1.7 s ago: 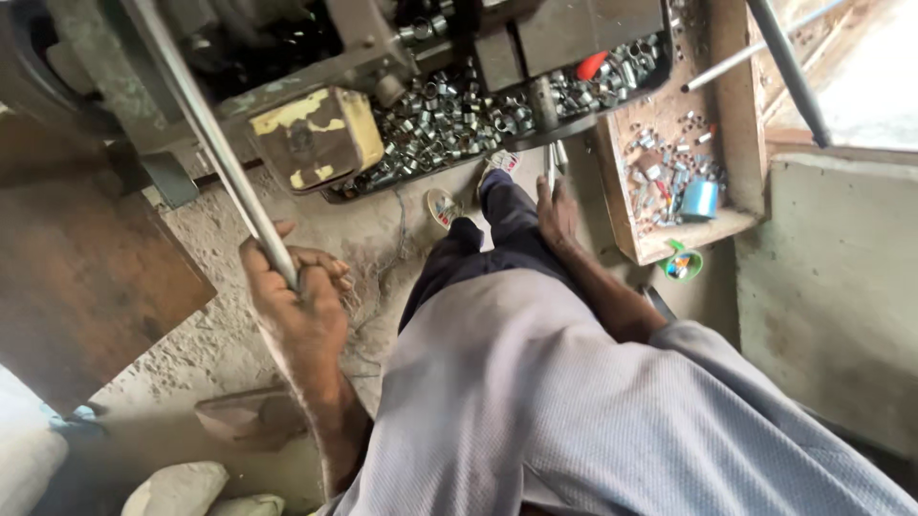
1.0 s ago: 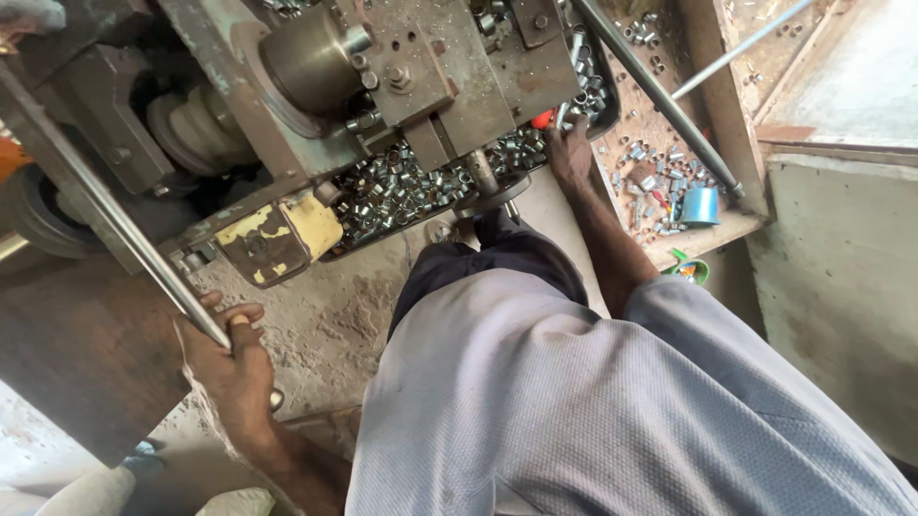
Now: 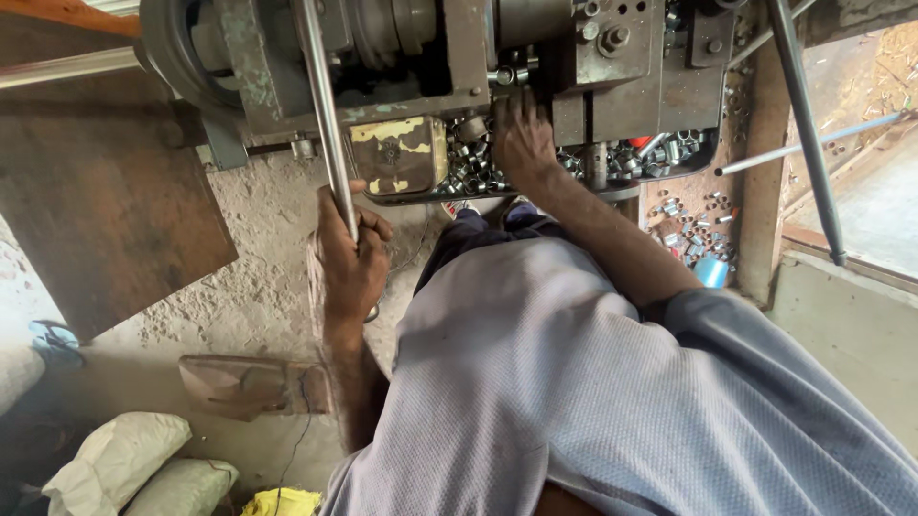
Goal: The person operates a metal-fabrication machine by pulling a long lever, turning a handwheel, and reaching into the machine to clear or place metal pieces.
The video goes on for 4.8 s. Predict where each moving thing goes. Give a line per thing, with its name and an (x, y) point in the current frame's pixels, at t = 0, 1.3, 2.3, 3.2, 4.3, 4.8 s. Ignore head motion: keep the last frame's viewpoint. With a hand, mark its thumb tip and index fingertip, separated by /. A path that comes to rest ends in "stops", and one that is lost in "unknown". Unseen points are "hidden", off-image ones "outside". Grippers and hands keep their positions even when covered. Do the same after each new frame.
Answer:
long steel lever: (328, 122) (333, 142) (336, 135) (336, 132) (340, 133) (343, 137)
left hand: (366, 208)/(362, 188) (366, 230)/(362, 190) (367, 237)/(370, 192) (368, 239)/(370, 191) stops
right hand: (510, 138)/(505, 89) (512, 105)/(507, 61) (497, 74)/(492, 52) (506, 71)/(499, 53) (509, 96)/(505, 79) (510, 90)/(505, 81)

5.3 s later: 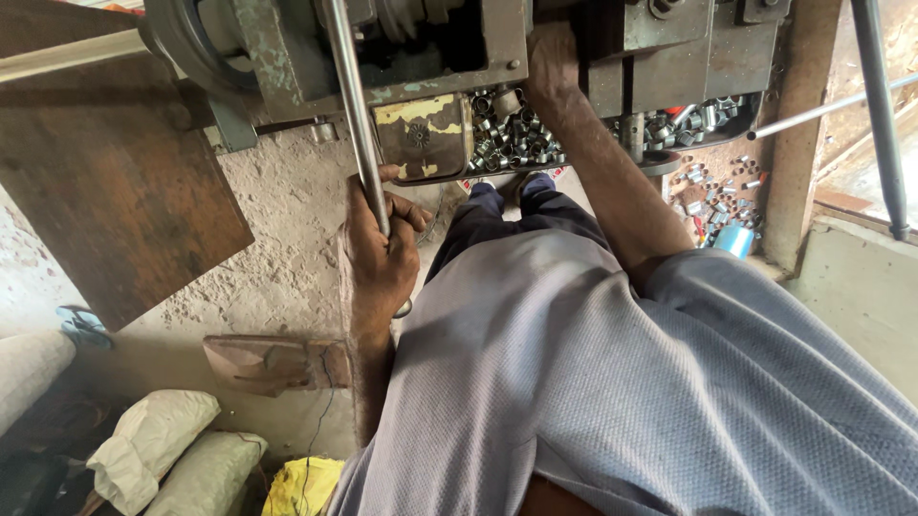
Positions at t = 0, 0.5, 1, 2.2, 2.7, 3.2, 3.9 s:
long steel lever: (357, 118) (358, 114) (351, 118) (351, 165) (346, 147) (356, 125) (361, 86)
left hand: (393, 218)/(398, 170) (395, 219)/(396, 167) (393, 215)/(392, 170) (390, 235)/(389, 193) (396, 233)/(391, 189) (401, 231)/(362, 195) (411, 210)/(388, 183)
right hand: (536, 55)/(527, 32) (530, 44)/(524, 38) (545, 228)/(537, 210) (558, 271)/(560, 276) (723, 211)/(598, 161) (544, 119)/(521, 96) (525, 48)/(517, 21)

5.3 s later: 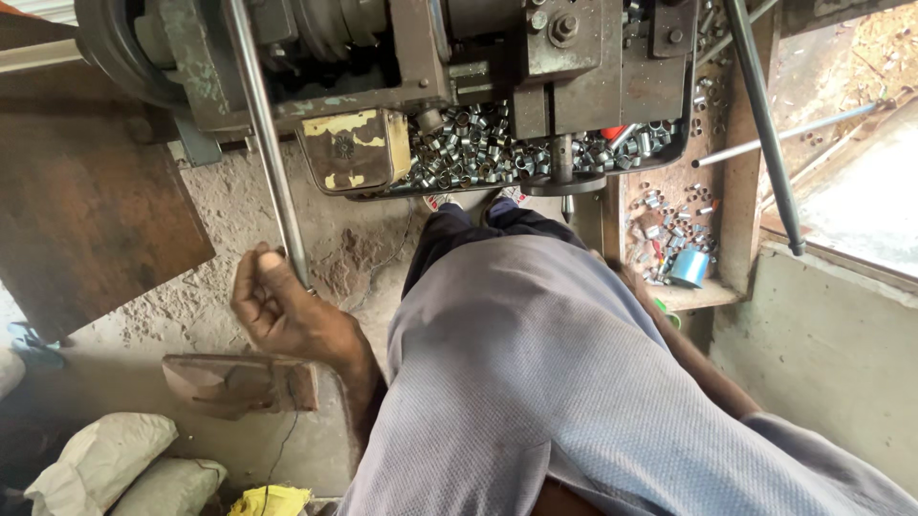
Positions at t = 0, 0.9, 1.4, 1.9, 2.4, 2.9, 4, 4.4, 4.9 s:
long steel lever: (267, 140) (170, 132) (171, 133) (184, 112) (169, 95) stops
metal handwheel with crank handle: (562, 183) (553, 187) (557, 195) (569, 198) (565, 200) (562, 205) (556, 190) stops
left hand: (265, 259)/(252, 255) (97, 303)/(75, 283) (80, 305)/(79, 285) (58, 289)/(66, 276) (49, 269)/(51, 262) (40, 263)/(40, 257) (50, 260)/(46, 257) stops
right hand: (588, 259)/(586, 253) (555, 211)/(553, 201) (541, 192)/(551, 169) (522, 199)/(527, 197) (503, 210)/(505, 222) (563, 210)/(555, 206) (551, 198)/(542, 219) (619, 164)/(585, 192) (625, 165)/(585, 208)

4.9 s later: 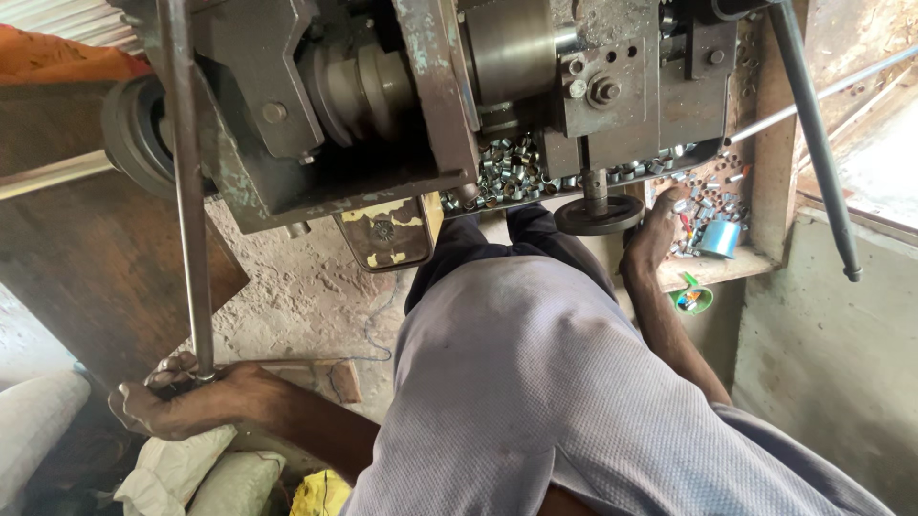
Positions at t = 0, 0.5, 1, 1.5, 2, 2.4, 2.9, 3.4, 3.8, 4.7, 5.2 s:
left hand: (129, 392)/(123, 378) (123, 390)/(113, 379) (128, 391)/(120, 378) (126, 395)/(114, 387) (104, 410)/(115, 384) (113, 401)/(102, 381) stops
right hand: (681, 196)/(632, 230) (678, 193)/(623, 208) (596, 224)/(587, 231) (576, 244)/(568, 256) (564, 236)/(555, 231) (568, 236)/(565, 228) (685, 198)/(629, 218) (674, 189)/(625, 206) (572, 219)/(568, 221) (594, 245)/(582, 254) (644, 205)/(611, 223)

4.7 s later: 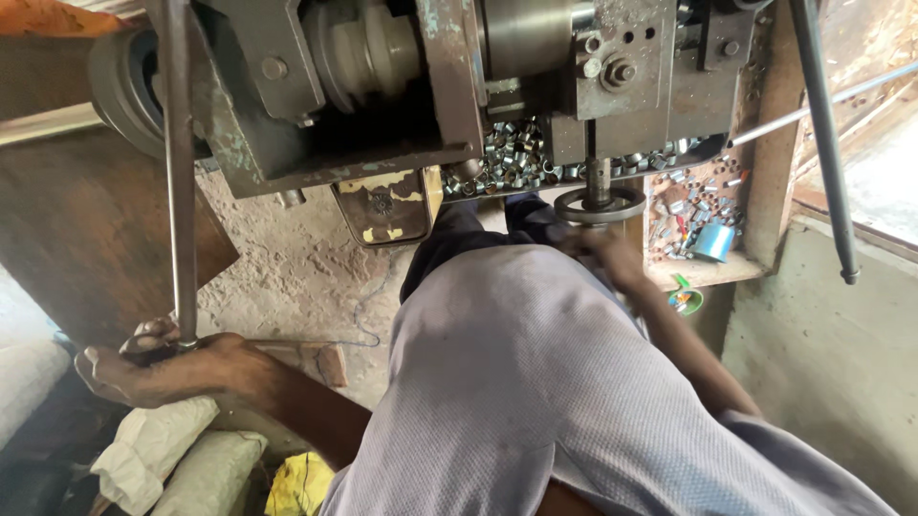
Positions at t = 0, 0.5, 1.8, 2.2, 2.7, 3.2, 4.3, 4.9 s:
left hand: (92, 356)/(82, 344) (94, 363)/(79, 344) (103, 350)/(89, 340) (112, 356)/(103, 344) (91, 355)/(84, 340) (97, 357)/(87, 343) (97, 357)/(86, 346) (90, 358)/(85, 346)
right hand: (587, 238)/(575, 247) (639, 200)/(605, 217) (631, 216)/(616, 223) (580, 212)/(564, 202) (588, 214)/(581, 202) (676, 190)/(625, 194) (596, 245)/(587, 249) (595, 236)/(586, 238)

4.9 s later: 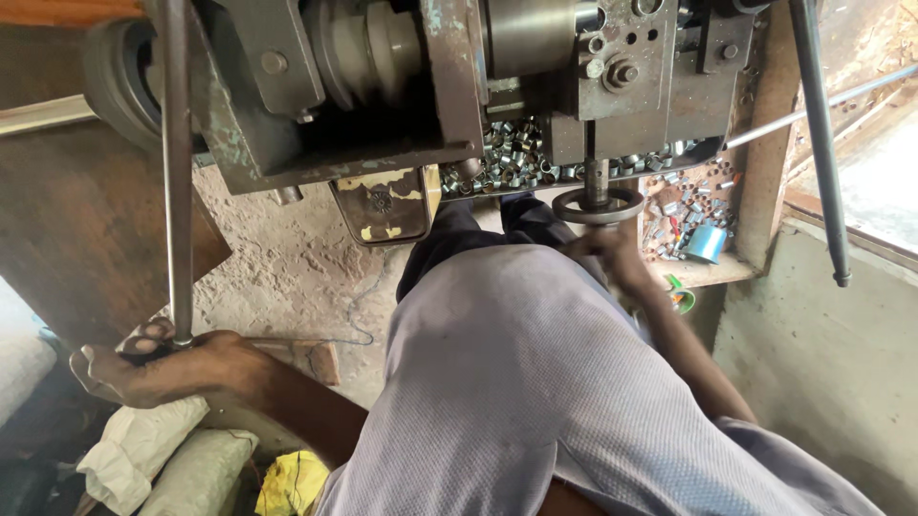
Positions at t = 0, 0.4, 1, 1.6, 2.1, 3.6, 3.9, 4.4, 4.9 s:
left hand: (88, 357)/(82, 344) (90, 356)/(77, 346) (100, 344)/(120, 347) (99, 348)/(116, 353) (117, 351)/(139, 364) (98, 352)/(115, 356) (100, 353)/(119, 357) (108, 349)/(125, 350) (100, 350)/(116, 358)
right hand: (596, 237)/(587, 239) (591, 221)/(578, 242) (672, 185)/(623, 192) (585, 196)/(575, 210) (588, 211)/(574, 205) (668, 184)/(613, 193) (554, 220)/(559, 217) (553, 227)/(555, 209) (613, 232)/(593, 245)

